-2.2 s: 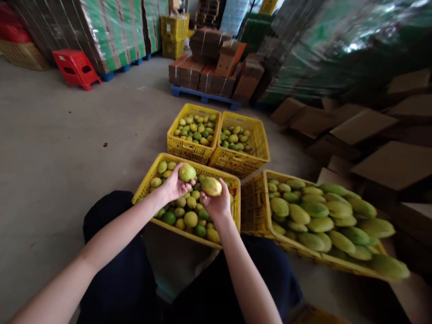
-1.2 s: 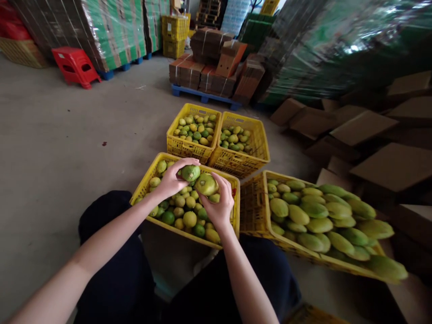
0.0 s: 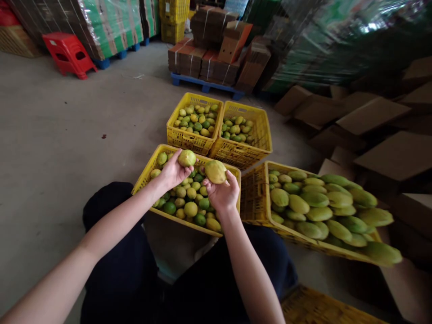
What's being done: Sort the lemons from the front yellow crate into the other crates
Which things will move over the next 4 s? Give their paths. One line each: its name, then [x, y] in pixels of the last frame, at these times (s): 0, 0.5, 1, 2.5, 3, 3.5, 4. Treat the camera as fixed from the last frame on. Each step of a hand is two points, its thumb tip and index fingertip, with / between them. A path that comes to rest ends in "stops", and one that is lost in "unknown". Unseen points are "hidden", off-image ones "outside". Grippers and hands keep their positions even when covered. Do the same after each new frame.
green-yellow lemon: [187, 158] [187, 160] [198, 167] [185, 170] [184, 171] [187, 204] [188, 118]
yellow lemon: [215, 172] [218, 170] [219, 173] [207, 182] [216, 179] [241, 179] [235, 179]
left hand: [182, 148]/[195, 153] [182, 147]/[196, 158] [204, 180]/[201, 160] [185, 157]/[190, 160] [185, 160]/[188, 158] [195, 195]/[195, 197] [190, 132]/[189, 134]
right hand: [225, 167]/[213, 165] [230, 161]/[213, 169] [203, 176]/[223, 166] [219, 164]/[204, 170] [224, 168]/[215, 167] [252, 170]/[246, 166] [245, 168]/[238, 167]

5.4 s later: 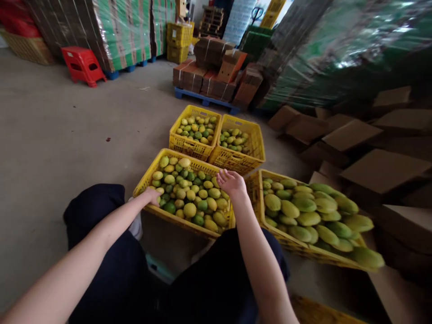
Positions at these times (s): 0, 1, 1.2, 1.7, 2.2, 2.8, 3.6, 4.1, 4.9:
large ridged yellow-green lemon: hidden [232, 171] [233, 170] [228, 165] [211, 178] [227, 172] [224, 172] stops
small green lemon with pale patch: hidden hidden hidden hidden [194, 174] [206, 163] [210, 164] stops
right hand: [225, 174]/[225, 170] [238, 163]/[236, 164] [239, 161]/[237, 163] [221, 165]/[229, 161] [201, 190]/[210, 169] [222, 177]/[230, 168] [214, 179]/[232, 168] [217, 181]/[232, 170] [212, 180]/[231, 168]

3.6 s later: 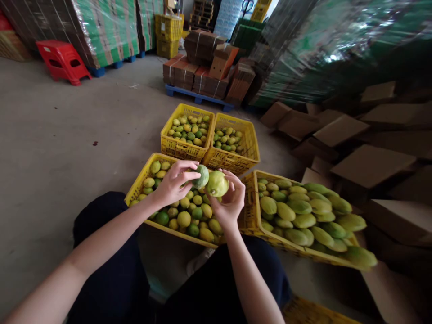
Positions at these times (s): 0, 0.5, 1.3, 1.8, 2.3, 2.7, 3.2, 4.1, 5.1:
large ridged yellow-green lemon: [217, 184] [217, 187] [216, 186] [216, 186] [208, 187] [217, 185] [213, 190] [204, 199] [202, 190]
small green lemon with pale patch: [200, 176] [199, 181] [199, 180] [199, 179] [193, 181] [197, 171] [195, 171] [183, 181] hidden
left hand: [192, 178]/[200, 178] [193, 183]/[200, 187] [191, 182]/[203, 183] [192, 182]/[203, 177] [199, 167]/[197, 181] [201, 177]/[195, 164] [197, 170]/[198, 167] [183, 164]/[187, 176] unknown
right hand: [206, 192]/[225, 179] [209, 194]/[225, 183] [204, 193]/[224, 180] [203, 193]/[225, 180] [213, 179]/[207, 182] [224, 182]/[218, 181] unknown

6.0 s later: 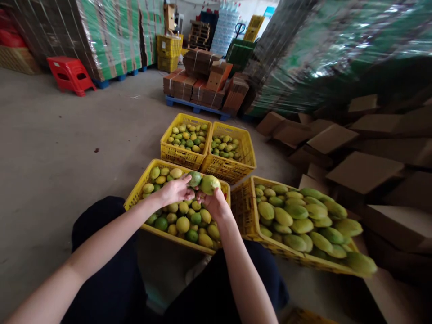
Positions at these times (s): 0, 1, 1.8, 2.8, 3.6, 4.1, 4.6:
large ridged yellow-green lemon: [210, 184] [214, 185] [205, 188] [234, 195] [173, 257] hidden hidden
left hand: [198, 174]/[194, 183] [201, 185]/[196, 167] [186, 188]/[197, 173] [192, 150]/[196, 156] [161, 200]/[158, 197] [163, 197]/[162, 191] [160, 200]/[158, 194]
right hand: [215, 187]/[204, 182] [202, 191]/[217, 179] [193, 189]/[206, 182] [240, 184]/[230, 182] [158, 245]/[158, 253] [229, 160]/[226, 162] [192, 204]/[196, 200]

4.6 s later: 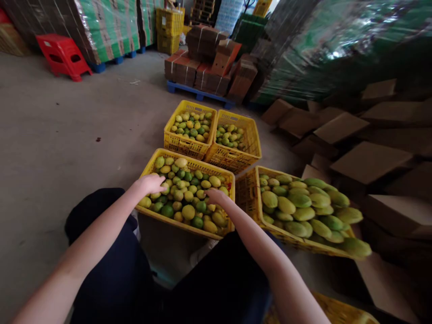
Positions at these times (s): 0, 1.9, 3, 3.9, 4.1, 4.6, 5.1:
round green lemon: hidden [237, 173] [219, 181] [219, 180] [218, 180] [217, 171] [220, 175]
pale yellow lemon: [181, 162] hidden [214, 158] [210, 164] [206, 168] [195, 156] [209, 159]
right hand: [198, 193]/[203, 189] [244, 166]/[238, 164] [221, 166]/[217, 170] [222, 169]/[219, 169] [223, 174]/[219, 169] [222, 172]/[222, 168] [227, 168]/[224, 163]

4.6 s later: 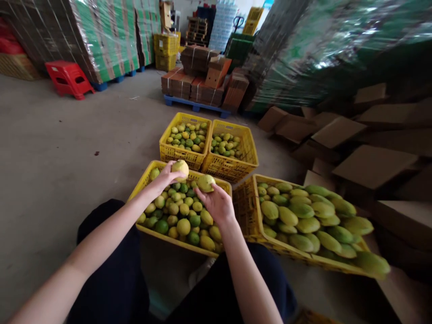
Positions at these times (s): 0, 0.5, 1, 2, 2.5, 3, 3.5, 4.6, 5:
round green lemon: [205, 184] [208, 187] [213, 179] [190, 178] [181, 177] [176, 181] [158, 173] [197, 189] [193, 191]
pale yellow lemon: [180, 170] [191, 174] [194, 175] [191, 190] [192, 216] hidden hidden [210, 196] [207, 199]
left hand: [188, 175]/[181, 166] [201, 181]/[192, 170] [200, 186]/[199, 168] [192, 175]/[195, 174] [179, 165]/[184, 169] [173, 168]/[177, 172] [152, 163]/[158, 162] [197, 180]/[201, 186] [196, 180]/[203, 188]
right hand: [210, 185]/[210, 180] [214, 180]/[212, 175] [206, 186]/[220, 174] [181, 194]/[190, 178] [198, 188]/[195, 192] [167, 212]/[167, 206] [150, 203]/[154, 203] [221, 184]/[201, 187] [218, 189]/[201, 191]

